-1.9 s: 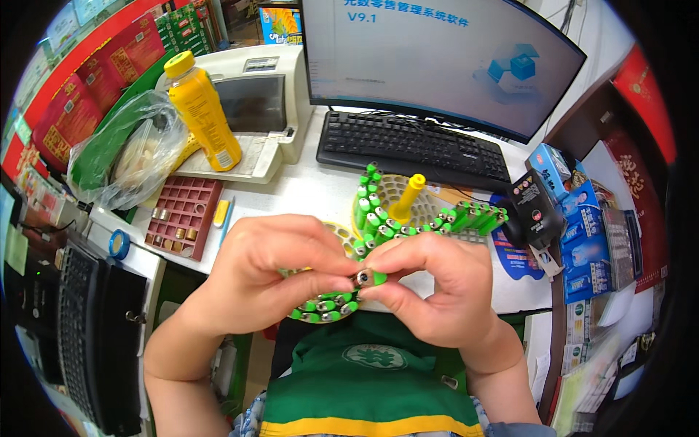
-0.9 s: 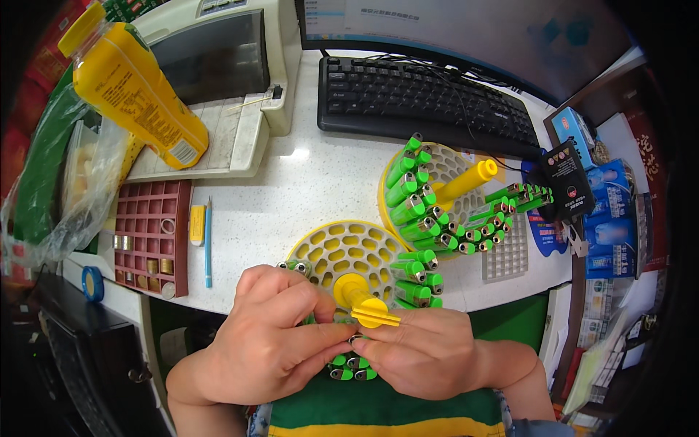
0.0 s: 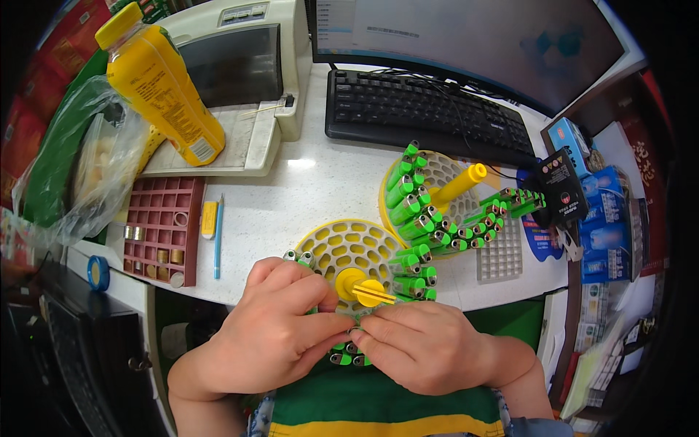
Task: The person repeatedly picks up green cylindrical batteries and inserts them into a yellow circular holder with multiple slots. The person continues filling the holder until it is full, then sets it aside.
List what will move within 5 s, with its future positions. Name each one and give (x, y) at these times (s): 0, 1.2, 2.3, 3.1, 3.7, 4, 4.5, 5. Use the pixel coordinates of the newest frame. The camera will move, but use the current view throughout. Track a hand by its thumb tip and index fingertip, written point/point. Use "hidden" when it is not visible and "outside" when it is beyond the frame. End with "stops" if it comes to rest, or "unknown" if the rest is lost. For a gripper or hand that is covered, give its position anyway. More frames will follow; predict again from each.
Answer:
green lighter: (531, 205) (524, 209) (539, 256) (336, 310) (347, 319) (342, 322) hidden hidden
left hand: (337, 343)/(347, 326) (474, 278)/(484, 263) (537, 284)/(548, 263) (326, 327)/(340, 308) (321, 331)/(328, 311) (321, 331)/(331, 312) (306, 313)/(325, 297) (463, 281)/(468, 274)
right hand: (368, 344)/(377, 340) (534, 212)/(538, 203) (553, 275)/(571, 257) (361, 338)/(344, 311) (356, 340)/(343, 322) (346, 344)/(344, 326) (368, 333)/(365, 321) (521, 228)/(524, 220)

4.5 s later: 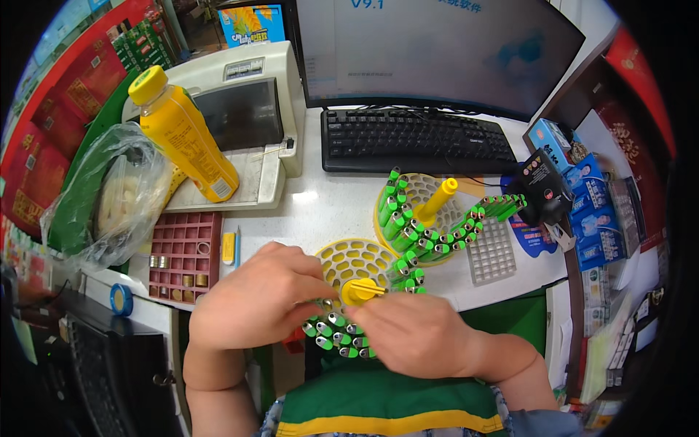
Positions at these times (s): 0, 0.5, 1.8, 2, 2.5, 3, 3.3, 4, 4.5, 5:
yellow round holder with T-handle: (355, 286) (355, 286) (355, 286) (355, 286) (351, 291) (328, 287) stops
green lighter: (513, 206) (513, 206) (467, 263) (421, 283) (394, 288) (351, 314) (342, 311) (348, 321) stops
left hand: (317, 316)/(332, 301) (442, 274)/(444, 267) (454, 291)/(462, 266) (414, 300)/(417, 280) (406, 331)/(387, 304) (326, 351)/(335, 313) (325, 330)/(333, 302) (333, 331)/(335, 315) (341, 335)/(338, 317) (343, 332)/(342, 315)
right hand: (370, 328)/(366, 318) (500, 227)/(501, 220) (482, 276)/(487, 252) (435, 294)/(430, 276) (407, 294)/(403, 279) (369, 320)/(364, 307) (365, 312)/(353, 299) (362, 320)/(352, 307) (363, 330)/(351, 320) (363, 322)/(366, 316)

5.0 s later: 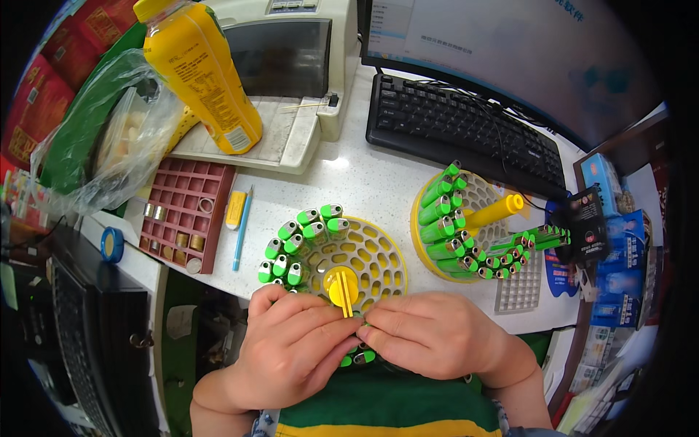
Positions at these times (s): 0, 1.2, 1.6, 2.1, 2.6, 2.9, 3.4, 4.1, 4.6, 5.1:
green lighter: (555, 240) (553, 241) (544, 235) (568, 263) (514, 322) (423, 320) (380, 317) (371, 310) (365, 315) hidden
left hand: (349, 340)/(354, 325) (516, 347)/(521, 338) (541, 255)/(543, 237) (570, 278)/(576, 262) (497, 348)/(526, 330) (373, 358)/(412, 332) (334, 350)/(369, 310) (324, 357)/(362, 314) (333, 354)/(361, 315) (267, 249)/(278, 213)
right hand: (376, 340)/(383, 335) (563, 241)/(571, 234) (551, 242)/(557, 233) (579, 272)/(586, 261) (525, 343)/(546, 330) (449, 339)/(452, 328) (409, 326)/(390, 305) (398, 326)/(393, 314) (398, 333)/(377, 316) (349, 372)/(336, 333)

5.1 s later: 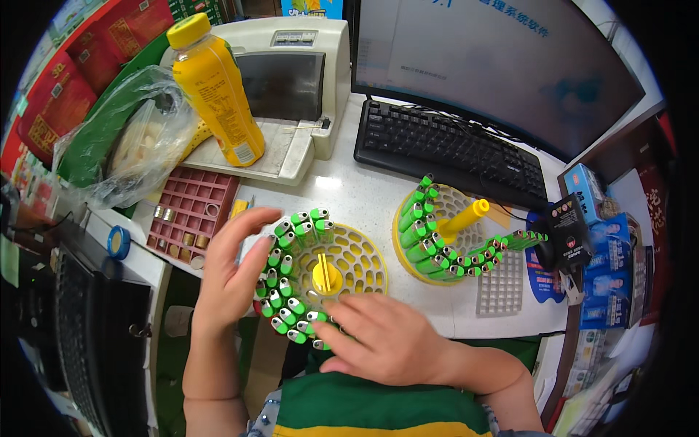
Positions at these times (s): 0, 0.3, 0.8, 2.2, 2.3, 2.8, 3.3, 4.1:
yellow round holder with T-handle: (327, 276) (326, 280) (325, 291) (339, 271) stops
green lighter: (535, 239) (535, 239) (535, 239) (529, 244) (537, 246) (545, 247) (409, 326) (343, 307)
left hand: (264, 245)/(275, 216) (303, 225)/(333, 206) (276, 302)/(265, 237) (516, 292)/(521, 281) (514, 262)/(520, 245) (533, 254)/(540, 235) (391, 339)/(395, 323) (328, 315)/(328, 297)
right hand: (332, 360)/(321, 320) (341, 346)/(311, 329) (363, 344)/(359, 312) (536, 241)/(541, 227) (522, 239)/(527, 221) (549, 248)/(553, 236) (425, 336)/(428, 320) (356, 312)/(343, 297)

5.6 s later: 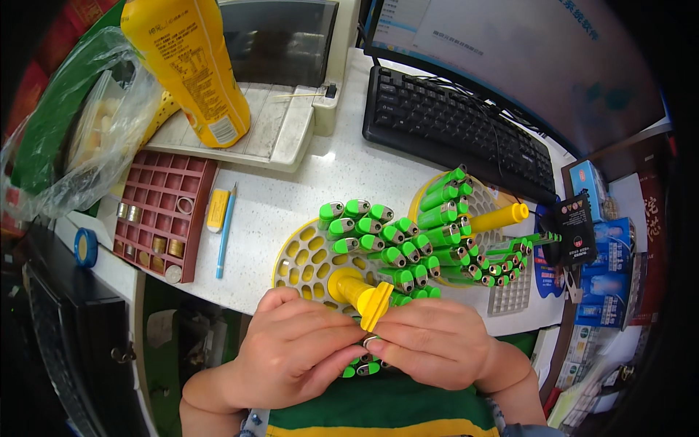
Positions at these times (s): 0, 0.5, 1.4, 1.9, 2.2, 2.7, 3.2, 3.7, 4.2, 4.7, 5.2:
green lighter: (549, 238) (549, 238) (540, 240) (513, 226) (524, 243) (481, 363) (342, 329) (349, 331) (348, 338) (348, 338) (339, 339)
left hand: (357, 353)/(358, 331) (349, 357)/(360, 336) (488, 380)/(498, 368) (516, 257)/(515, 221) (527, 261)/(531, 244) (483, 383)/(506, 368) (327, 351)/(336, 331) (312, 326)/(332, 312) (308, 328)/(338, 311) (317, 330)/(334, 317) (322, 334)/(337, 323)
right hand: (382, 353)/(376, 339) (382, 364)/(377, 345) (546, 255)/(558, 238) (532, 234)/(535, 224) (555, 258)/(561, 248) (516, 392)/(540, 382) (366, 368)/(346, 358) (367, 353)/(354, 331) (358, 348)/(348, 337) (356, 357)/(348, 340) (350, 360)/(339, 340)

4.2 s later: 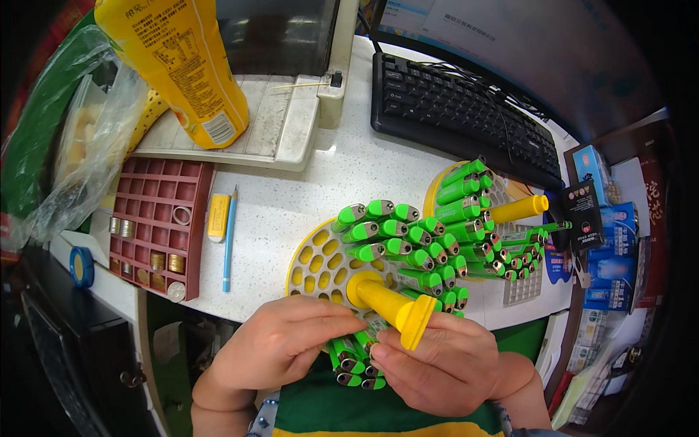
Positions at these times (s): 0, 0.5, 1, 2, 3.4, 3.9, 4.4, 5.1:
green lighter: (369, 343) (366, 346) (356, 352) hidden hidden hidden hidden hidden
green lighter: (558, 227) (558, 227) (558, 227) (558, 227) (558, 227) (558, 227) (557, 228) (572, 336)
left hand: (327, 338)/(359, 319) (337, 340)/(355, 325) (342, 344)/(359, 330) (349, 370)/(330, 369) (311, 339)/(304, 329) (513, 365)/(528, 345) (534, 231)/(535, 200) (548, 339)/(556, 322)
right hand: (384, 357)/(376, 349) (384, 367)/(376, 352) (377, 370)/(366, 353) (459, 331)/(472, 300) (449, 331)/(474, 285) (589, 246)/(593, 233) (549, 225)/(553, 205) (571, 336)/(585, 321)

